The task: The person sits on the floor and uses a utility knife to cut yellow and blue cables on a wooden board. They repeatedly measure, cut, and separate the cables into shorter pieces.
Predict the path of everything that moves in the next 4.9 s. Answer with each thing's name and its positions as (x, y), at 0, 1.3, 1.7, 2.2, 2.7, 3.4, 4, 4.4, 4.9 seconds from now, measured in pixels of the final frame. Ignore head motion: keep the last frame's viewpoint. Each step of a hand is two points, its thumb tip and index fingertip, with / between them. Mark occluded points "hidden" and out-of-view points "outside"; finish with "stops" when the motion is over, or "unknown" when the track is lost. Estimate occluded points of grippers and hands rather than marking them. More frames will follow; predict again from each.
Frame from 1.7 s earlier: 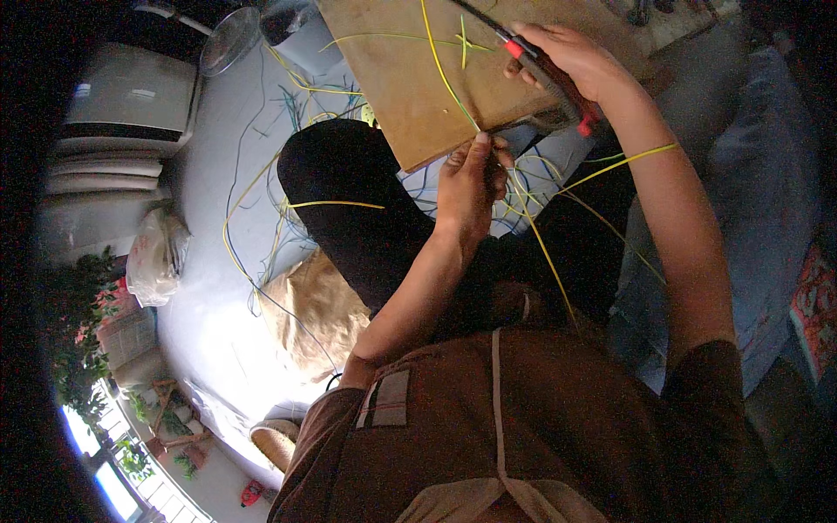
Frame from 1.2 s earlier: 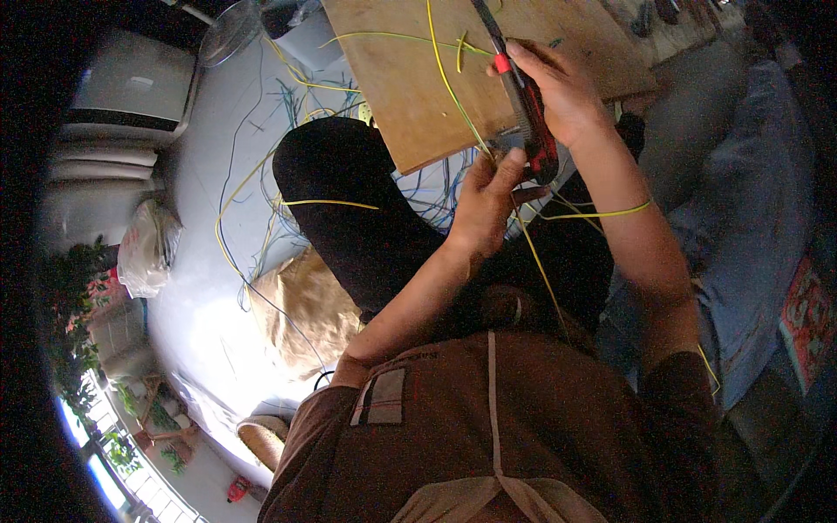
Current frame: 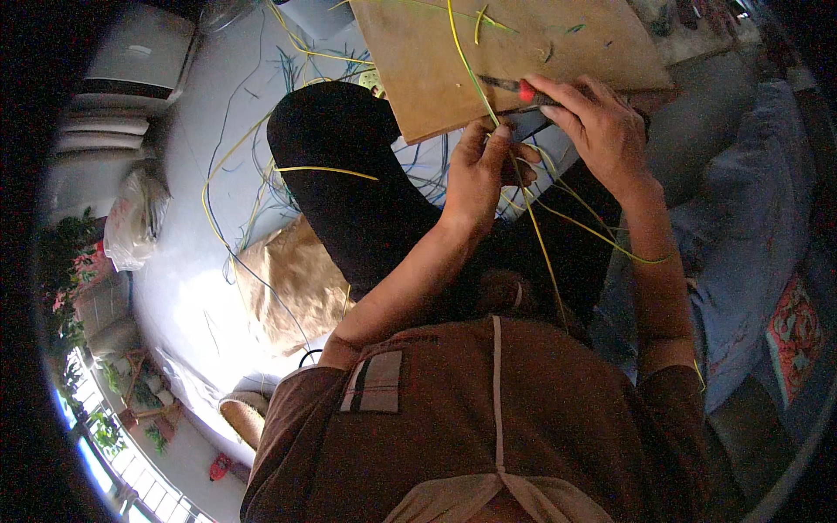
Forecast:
red and black utility knife: (549, 98) (539, 102) (533, 102) (529, 100) (527, 105) (535, 107) (521, 105) (516, 97) (527, 103)
long yellow cable: (497, 126) (498, 114) (492, 116) (487, 113) (486, 112) (485, 114) (479, 115) stops
left hand: (505, 128)/(515, 129) (496, 115)/(516, 132) (493, 114)/(508, 132) (488, 114)/(500, 132) (487, 115)/(499, 130) (482, 115)/(493, 129) (478, 116)/(485, 132) (474, 118)/(481, 133) (484, 125)/(492, 128)
right hand: (546, 110)/(536, 76) (543, 110)/(530, 81) (525, 109)/(518, 82) (522, 107)/(518, 80) (522, 110)/(521, 84) (528, 114)/(527, 87) (520, 107)/(524, 87) (515, 103)/(519, 80) (555, 121)/(522, 86)

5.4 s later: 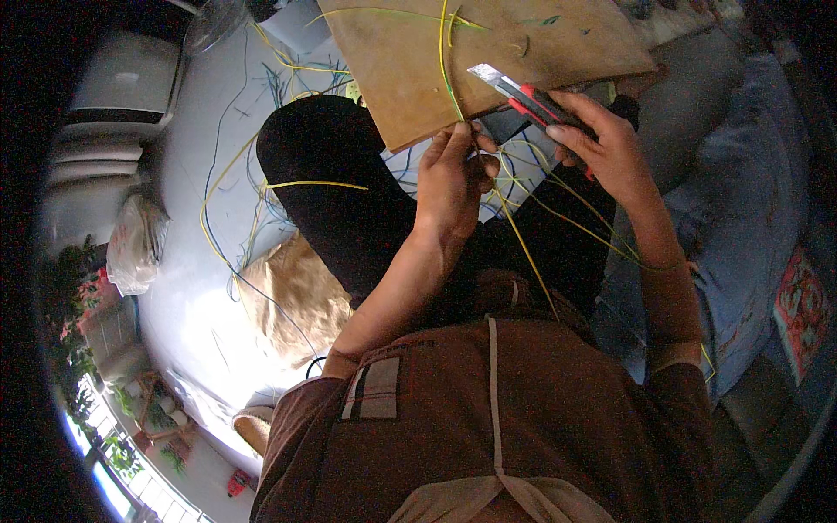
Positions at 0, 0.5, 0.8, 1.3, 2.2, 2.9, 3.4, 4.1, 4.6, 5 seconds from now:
red and black utility knife: (543, 110) (520, 109) (514, 103) (500, 92) (513, 102) (507, 98) (506, 97) (576, 121) (570, 110) (539, 99)
long yellow cable: (464, 123) (463, 121) (465, 118) (465, 118) (473, 122) (471, 118) (467, 132) (479, 151) (470, 124) (471, 121)
left hand: (460, 125)/(475, 132) (461, 124)/(474, 132) (461, 122)/(477, 131) (470, 121)/(489, 133) (473, 124)/(487, 128) (474, 119)/(487, 130) (471, 144)/(486, 155) (487, 158)/(497, 160) (476, 129)/(486, 131) (470, 123)/(487, 129)
right hand: (552, 129)/(551, 102) (538, 133)/(523, 102) (528, 124)/(509, 97) (510, 107)/(489, 85) (511, 113)/(505, 84) (500, 104)/(499, 79) (500, 99)/(507, 81) (595, 104)/(566, 121) (589, 127)/(573, 115) (564, 116)/(546, 82)

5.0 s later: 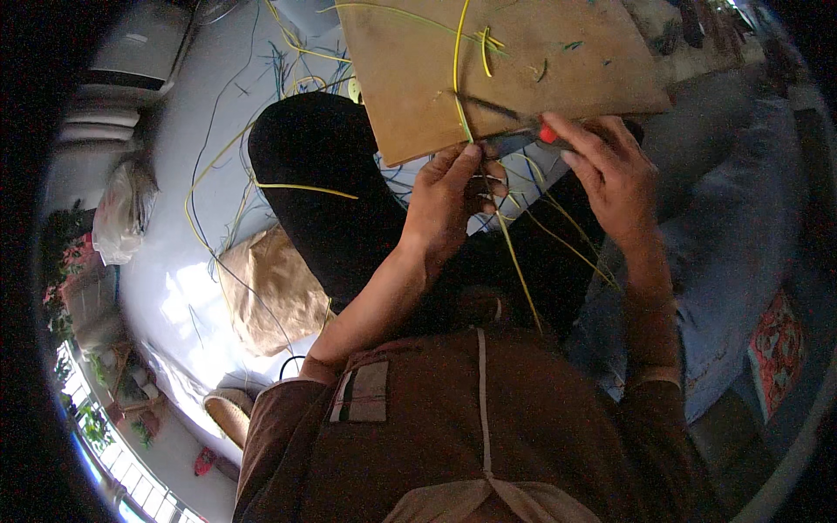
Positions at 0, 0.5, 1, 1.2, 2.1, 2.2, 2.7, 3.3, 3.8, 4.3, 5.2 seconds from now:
red and black utility knife: (547, 132) (506, 129) (485, 120) (493, 122) (474, 111) (473, 112) (455, 89) (453, 77) (452, 46) (467, 83) (475, 95)
long yellow cable: (472, 143) (448, 142) (452, 143) (452, 143) (450, 145) (451, 145) (446, 144) (448, 142) (448, 144) (484, 193) (455, 148)
left hand: (471, 145)/(487, 153) (449, 146)/(470, 157) (455, 148)/(473, 156) (456, 147)/(474, 158) (460, 155)/(467, 169) (460, 152)/(470, 167) (446, 149)/(459, 164) (450, 146)/(462, 164) (448, 146)/(458, 167) (498, 205)/(510, 226) (479, 178)/(481, 182)
right hand: (569, 153)/(557, 116) (525, 147)/(495, 120) (498, 135)/(475, 117) (499, 136)/(483, 112) (467, 126)/(469, 107) (468, 127)/(471, 108) (454, 101)/(459, 87) (450, 86)/(454, 68) (444, 51)/(453, 38) (459, 88)/(464, 73) (463, 97)/(471, 82)

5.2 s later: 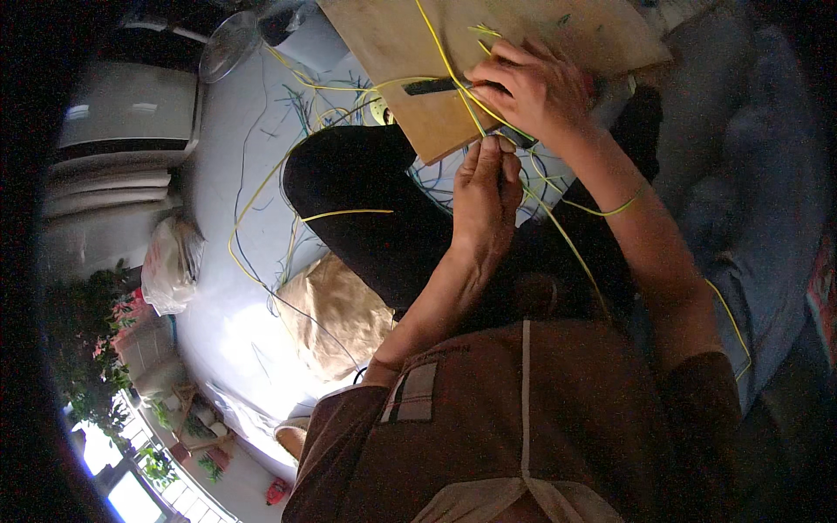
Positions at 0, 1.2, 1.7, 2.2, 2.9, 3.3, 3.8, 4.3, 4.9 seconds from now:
red and black utility knife: (490, 85) (542, 110) (531, 108) (527, 109) (528, 107) (524, 104) (521, 105) (517, 51) (540, 108)
long yellow cable: (485, 136) (512, 131) (512, 131) (506, 131) (508, 130) (503, 134) (499, 133) (539, 168) (519, 138)
left hand: (514, 160)/(517, 163) (511, 134)/(528, 143) (514, 135)/(525, 145) (515, 138)/(521, 149) (514, 137)/(523, 148) (506, 139)/(516, 148) (505, 139)/(512, 148) (540, 175)/(553, 186) (517, 140)/(531, 142)
right hand: (480, 89)/(483, 74) (538, 118)/(535, 97) (525, 114)/(524, 94) (526, 114)/(526, 93) (531, 115)/(534, 97) (522, 107)/(527, 91) (518, 112)/(527, 96) (519, 54)/(530, 45) (542, 116)/(536, 92)

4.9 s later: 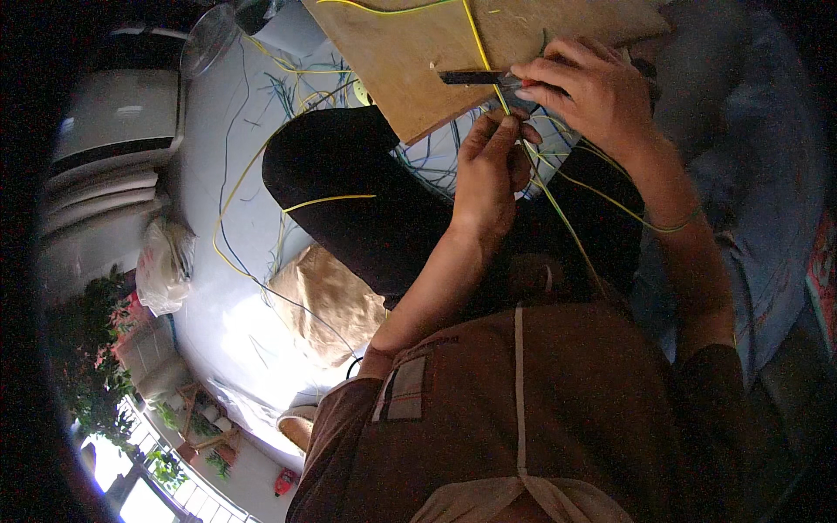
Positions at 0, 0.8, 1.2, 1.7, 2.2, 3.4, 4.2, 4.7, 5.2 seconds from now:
red and black utility knife: (530, 81) (519, 71) (515, 65) (512, 53) (511, 52) (521, 53) outside outside outside
long yellow cable: (507, 114) (498, 95) (497, 94) (502, 97) (505, 96) (508, 81) (511, 88) (437, 97) (449, 80)
left hand: (506, 115)/(520, 117) (502, 101)/(515, 114) (502, 104)/(514, 114) (452, 112)/(449, 75) (487, 147)/(488, 121) (511, 87)/(537, 102) (517, 89)/(538, 98) (438, 97)/(462, 98) (451, 84)/(479, 90)
right hand: (532, 90)/(525, 64) (514, 79)/(514, 59) (506, 69)/(508, 48) (504, 56)/(515, 44) (509, 57)/(520, 43) (527, 69)/(516, 50) outside outside outside

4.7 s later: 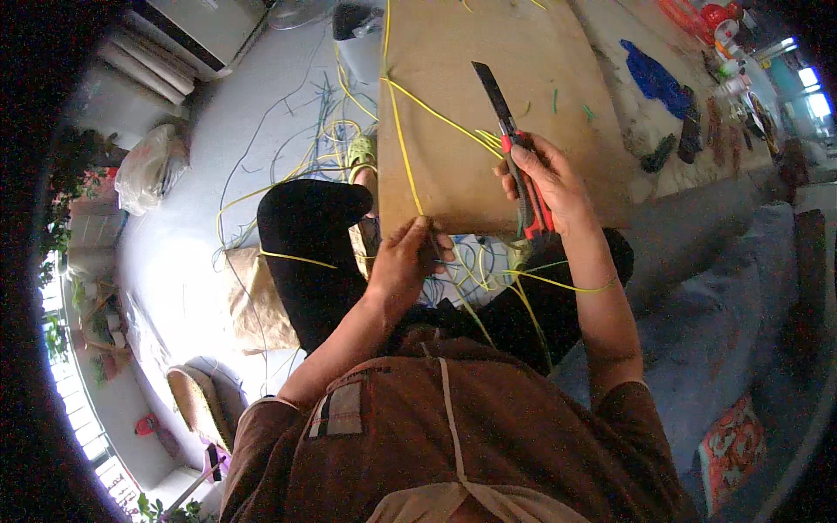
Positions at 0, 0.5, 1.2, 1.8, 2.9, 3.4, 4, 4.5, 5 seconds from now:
red and black utility knife: (518, 157) (519, 133) (554, 117) stops
long yellow cable: (421, 216) (435, 208) (470, 104) (444, 107) (433, 119) (469, 122) (467, 139) (531, 125) (471, 199)
yellow cable sheath strip: (445, 120) (445, 120) (445, 120) (445, 120) (445, 120) (445, 120) (445, 120) (428, 120) (387, 121)
left hand: (421, 217)/(437, 224) (434, 212)/(451, 226) (428, 134)/(437, 146) (408, 27)/(430, 35) (384, 8)/(406, 26) (423, 23)/(439, 37) (448, 47)/(460, 58) (457, 170)/(474, 155) (470, 212)/(486, 215)
right hand: (517, 150)/(506, 147) (505, 141)/(517, 125) (459, 111)/(452, 101) (444, 124)/(431, 118) (443, 136)/(418, 135) (477, 137)/(450, 125) (470, 149)/(450, 142) (528, 117)/(510, 109) (463, 100)/(461, 97)

